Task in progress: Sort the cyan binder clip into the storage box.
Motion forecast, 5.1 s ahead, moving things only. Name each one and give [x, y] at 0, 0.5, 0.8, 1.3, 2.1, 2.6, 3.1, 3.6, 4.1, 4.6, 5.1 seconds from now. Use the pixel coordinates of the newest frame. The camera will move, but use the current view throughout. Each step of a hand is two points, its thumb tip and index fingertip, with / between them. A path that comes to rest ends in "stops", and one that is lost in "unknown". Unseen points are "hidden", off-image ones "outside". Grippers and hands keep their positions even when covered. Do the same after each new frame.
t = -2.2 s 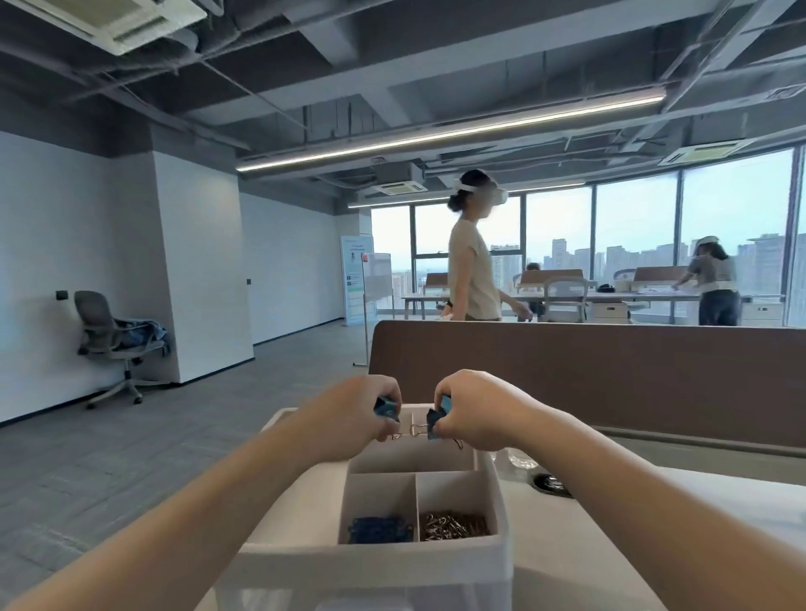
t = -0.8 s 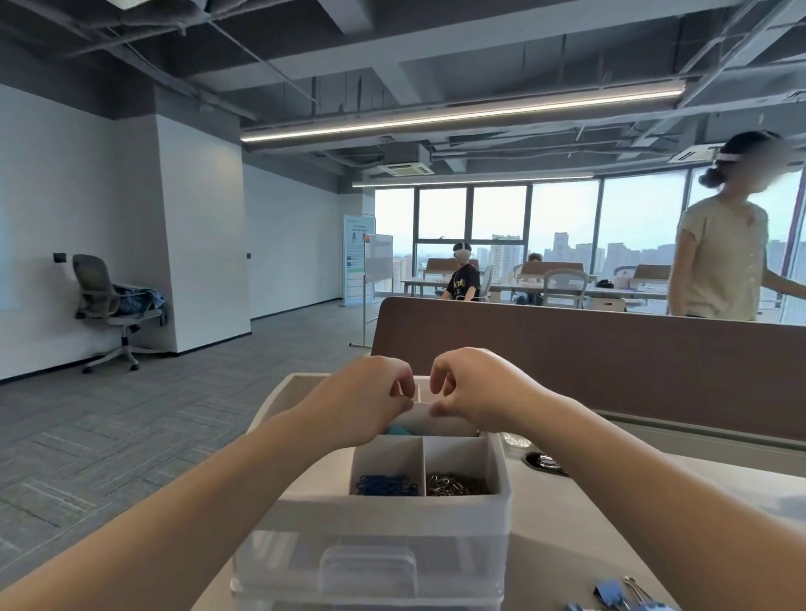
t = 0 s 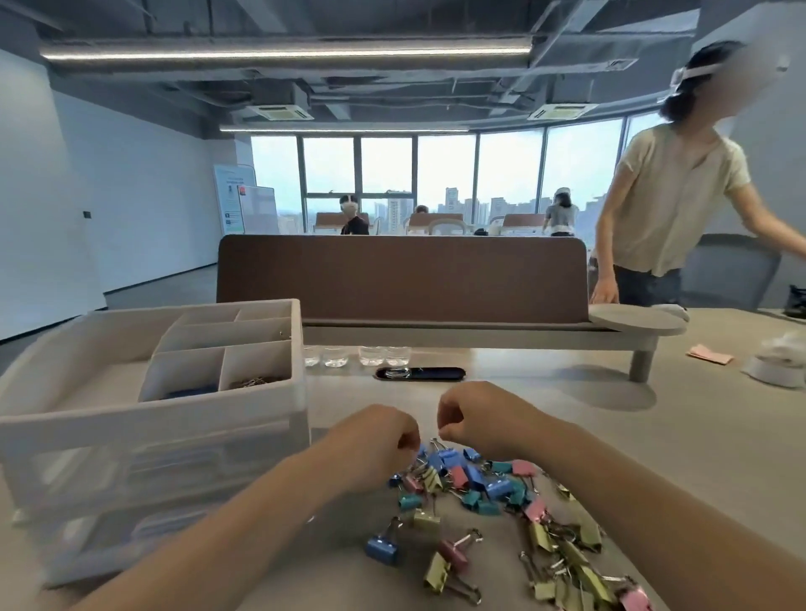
cyan binder clips: [411, 501] [412, 498] [414, 500] hidden hidden hidden [489, 513] [494, 505] [495, 484] stops
cyan binder clips: [481, 503] [474, 492] [471, 486] [521, 450] [515, 477] [519, 482] [517, 474] [517, 476] [526, 463] [511, 473] [508, 472]
left hand: [413, 443]/[419, 445] [397, 497]/[429, 486] [411, 503]/[419, 486] [465, 460]/[469, 469] [504, 492]/[482, 481] [497, 496]/[484, 492] [491, 514]/[496, 503] [498, 512]/[494, 498] [501, 490]/[493, 483] stops
right hand: [437, 426]/[438, 427] [462, 497]/[478, 483] [469, 495]/[477, 486] [528, 462]/[506, 453] [507, 493]/[524, 487] [515, 493]/[525, 479] [517, 486]/[508, 469] [523, 482]/[518, 472] [519, 477]/[519, 466] [512, 495]/[511, 481] [515, 484]/[515, 479]

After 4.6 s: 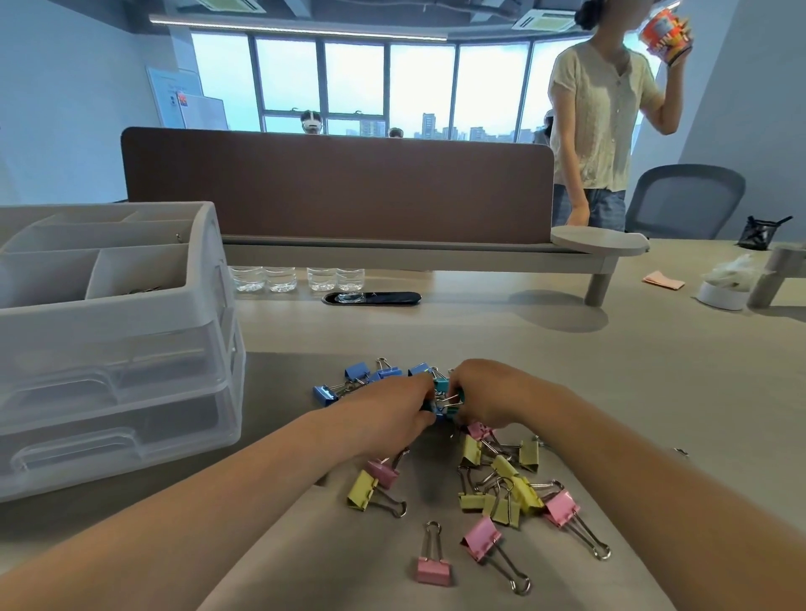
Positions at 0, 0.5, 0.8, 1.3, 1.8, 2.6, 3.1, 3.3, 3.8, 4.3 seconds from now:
cyan binder clips: [429, 403] [427, 405] [424, 400] [358, 338] [91, 179] hidden hidden hidden hidden hidden
cyan binder clips: [456, 397] [452, 395] [453, 382] [404, 324] [177, 171] hidden hidden hidden hidden hidden
left hand: [435, 411]/[430, 404] [435, 411]/[429, 405] [431, 407]/[423, 402] [368, 337]/[362, 334] [115, 187]/[110, 180] [80, 201]/[97, 213] [319, 275]/[315, 293] [383, 321]/[381, 334] [443, 369]/[448, 361] [453, 376]/[452, 366]
right hand: [454, 417]/[455, 404] [458, 406]/[458, 402] [450, 395]/[449, 387] [389, 334]/[399, 343] [175, 187]/[185, 199] [126, 216]/[121, 211] [323, 284]/[332, 293] [393, 321]/[398, 328] [474, 370]/[466, 365] [481, 389]/[477, 385]

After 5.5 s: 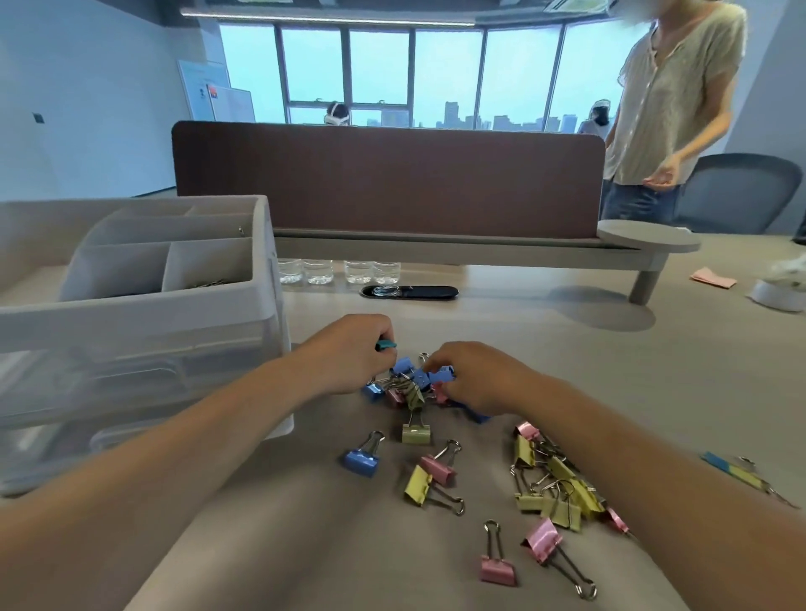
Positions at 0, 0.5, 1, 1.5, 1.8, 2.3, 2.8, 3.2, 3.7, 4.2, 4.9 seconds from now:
large cyan binder clip: [385, 344] [427, 369] [551, 409] [589, 429] [614, 442] [656, 464] [618, 436] [590, 415] [558, 391] [510, 378] [513, 383]
small cyan binder clip: [733, 563] [733, 563] [733, 563] [733, 563] [733, 563] [733, 563] [744, 567] [740, 543] hidden hidden hidden
small cyan binder clip: [715, 461] [719, 462] [722, 464] [725, 465] [708, 461] hidden hidden hidden hidden hidden [559, 405]
left hand: [392, 349]/[388, 353] [432, 367]/[440, 368] [564, 414]/[565, 414] [579, 419]/[584, 421] [579, 416]/[586, 420] [677, 483]/[674, 470] [747, 559]/[786, 545] [761, 556]/[756, 540] [569, 398]/[572, 388] [519, 383]/[515, 371] [520, 390]/[521, 372]
right hand: [441, 380]/[421, 361] [510, 375]/[485, 378] [661, 423]/[644, 413] [749, 473]/[714, 450] [691, 458]/[700, 460] [706, 448]/[700, 443] [753, 482]/[737, 482] [756, 473]/[739, 473] [631, 414]/[595, 416] [541, 425]/[520, 400] [558, 402]/[548, 394]

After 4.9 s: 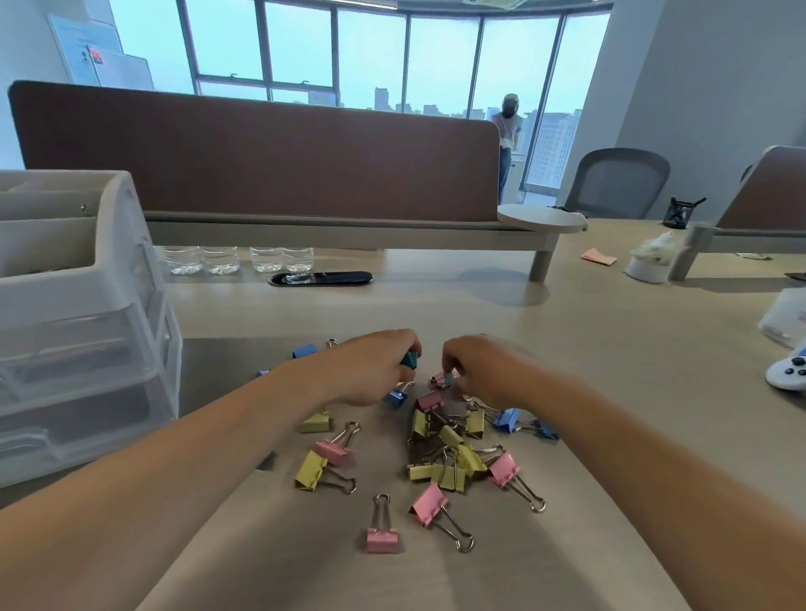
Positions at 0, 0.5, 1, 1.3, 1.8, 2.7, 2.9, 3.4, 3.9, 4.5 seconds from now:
large cyan binder clip: [409, 360] [366, 318] [120, 179] outside outside outside stops
small cyan binder clip: [448, 377] [409, 336] [178, 223] [50, 177] hidden hidden hidden hidden hidden hidden
pale yellow binder clip: [315, 422] [315, 422] [315, 422] [315, 422] [315, 422] [315, 422] [315, 422] [318, 422] [301, 391] hidden
left hand: [415, 367]/[418, 350] [377, 332]/[379, 310] [139, 196]/[141, 185] outside outside [212, 271]/[212, 279] [261, 344]/[266, 340] [316, 423]/[315, 405] [305, 392]/[305, 391] [310, 405]/[292, 435]
right hand: [453, 374]/[444, 368] [402, 344]/[407, 332] [172, 229]/[186, 225] [48, 180]/[60, 175] [21, 193]/outside [250, 272]/[239, 278] [299, 331]/[286, 333] [336, 379]/[313, 362] [321, 357]/[322, 361] [387, 403]/[390, 400]

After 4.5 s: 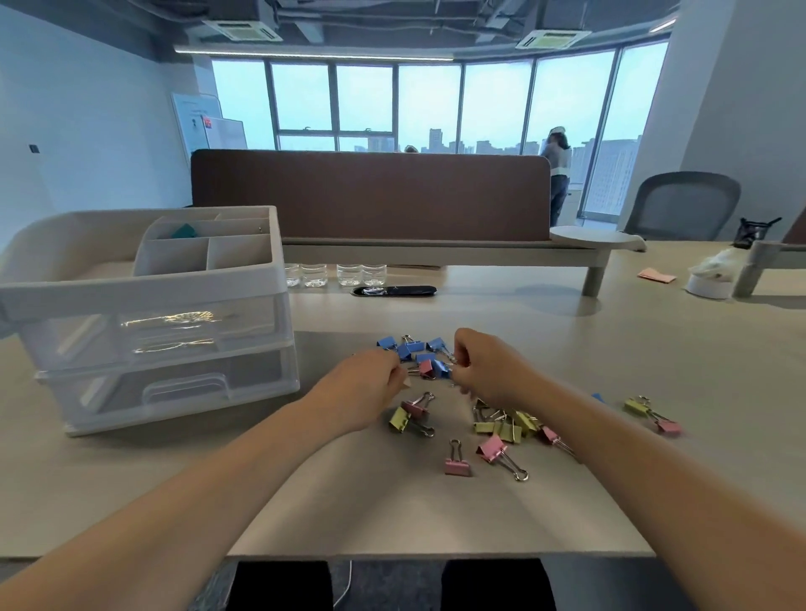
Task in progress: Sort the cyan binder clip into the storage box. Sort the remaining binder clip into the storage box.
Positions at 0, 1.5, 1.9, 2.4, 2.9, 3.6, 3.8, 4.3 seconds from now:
yellow binder clip: [401, 418] [415, 398] [447, 390] [412, 351] [248, 211] [185, 202] [180, 212] hidden
yellow binder clips: hidden [489, 397] [506, 409] [455, 370] [278, 227] [195, 206] [190, 212] hidden
left hand: [402, 365]/[389, 385] [431, 408]/[423, 398] [454, 402]/[456, 389] [416, 357]/[418, 356] [247, 216]/[252, 221] [191, 198]/[185, 197] [184, 209]/[179, 202] [163, 202]/[159, 200]
right hand: [457, 371]/[461, 365] [494, 369]/[487, 371] [508, 418]/[508, 409] [448, 347]/[454, 355] [278, 213]/[285, 220] [191, 192]/[188, 193] [180, 203]/[182, 205] [186, 196]/[190, 207]

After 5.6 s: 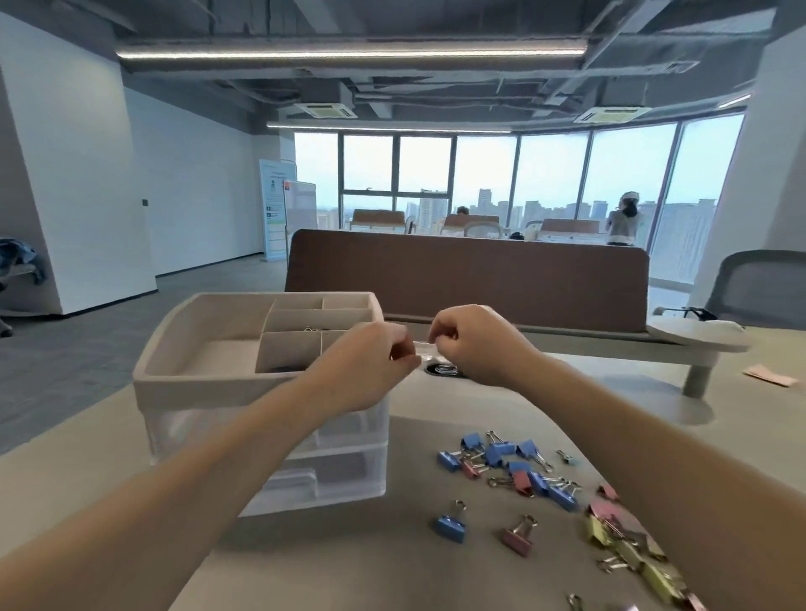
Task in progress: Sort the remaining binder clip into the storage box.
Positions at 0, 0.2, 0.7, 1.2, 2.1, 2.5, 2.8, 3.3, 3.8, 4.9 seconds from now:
blue binder clip: [450, 528] [450, 528] [456, 511] [451, 438] hidden hidden [462, 426] [513, 433] [515, 455] [518, 458]
blue binder clips: [500, 452] [500, 452] [496, 451] [493, 450] [466, 439] [468, 438] [501, 409] [548, 445] [546, 470] [554, 457]
left hand: [421, 353]/[412, 362] [459, 406]/[452, 417] [483, 535]/[447, 504] [446, 451]/[442, 449] [449, 456]/[442, 447] [437, 455]/[441, 445] [448, 439]/[462, 436] [511, 436]/[513, 437] [509, 461]/[508, 464] [521, 469]/[517, 463]
right hand: [439, 336]/[428, 346] [473, 402]/[464, 411] [502, 472]/[495, 475] [492, 454]/[479, 439] [472, 445]/[470, 438] [465, 441]/[466, 432] [496, 411]/[495, 414] [535, 451]/[545, 455] [535, 484]/[551, 482] [548, 468]/[555, 472]

